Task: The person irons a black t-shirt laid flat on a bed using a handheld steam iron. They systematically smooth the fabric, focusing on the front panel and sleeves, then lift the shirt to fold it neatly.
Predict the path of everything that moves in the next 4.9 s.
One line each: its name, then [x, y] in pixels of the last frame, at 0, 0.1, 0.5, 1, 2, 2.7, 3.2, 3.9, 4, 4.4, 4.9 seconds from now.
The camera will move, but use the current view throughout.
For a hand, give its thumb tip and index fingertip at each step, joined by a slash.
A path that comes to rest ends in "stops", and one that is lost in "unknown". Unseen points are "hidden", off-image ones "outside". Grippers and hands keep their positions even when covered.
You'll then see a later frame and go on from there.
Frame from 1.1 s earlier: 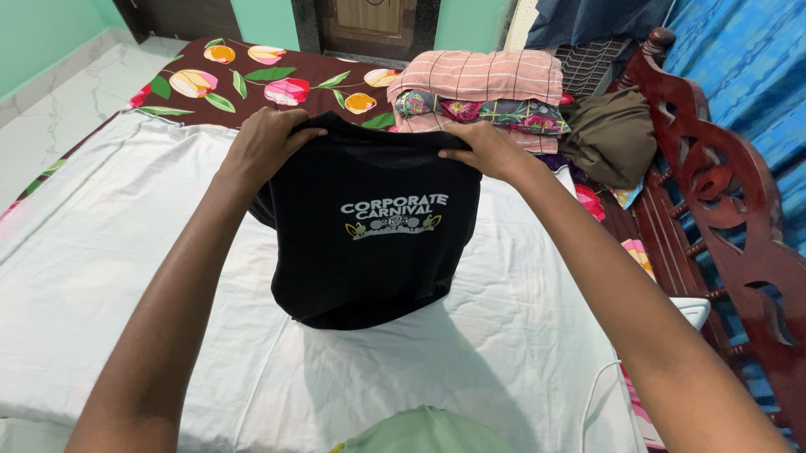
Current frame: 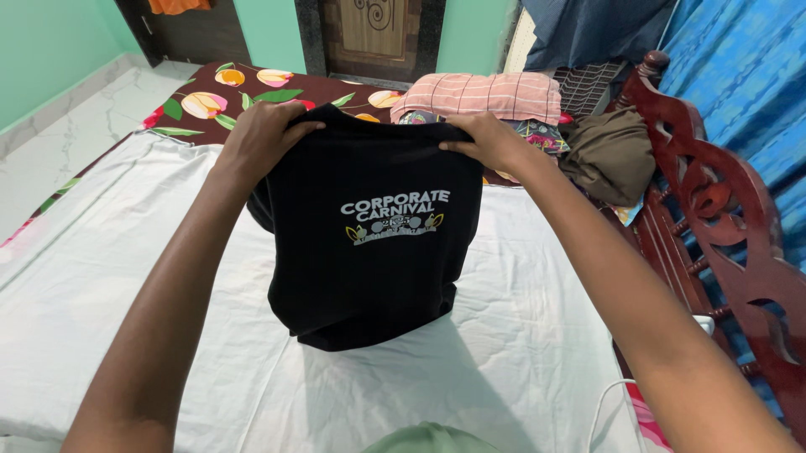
black printed t-shirt: [369, 226] [368, 224] [369, 219] [372, 220] [390, 236] [397, 239] [394, 230] [389, 224] [391, 224] [394, 220] [399, 225]
left hand: [321, 126]/[302, 125] [319, 122]/[299, 121] [320, 118]/[296, 120] [326, 120]/[302, 119] [391, 135]/[388, 128] [408, 146]/[406, 125] [390, 121]/[387, 116] [367, 111]/[349, 123] [375, 114]/[354, 123] [356, 100]/[332, 132] [347, 109]/[327, 136]
right hand: [441, 149]/[448, 131] [442, 144]/[442, 119] [444, 140]/[446, 117] [447, 144]/[457, 127] [396, 159]/[399, 146] [407, 147]/[416, 140] [424, 165]/[428, 150] [449, 146]/[459, 155] [451, 137]/[461, 144] [456, 125]/[472, 131] [481, 105]/[492, 123]

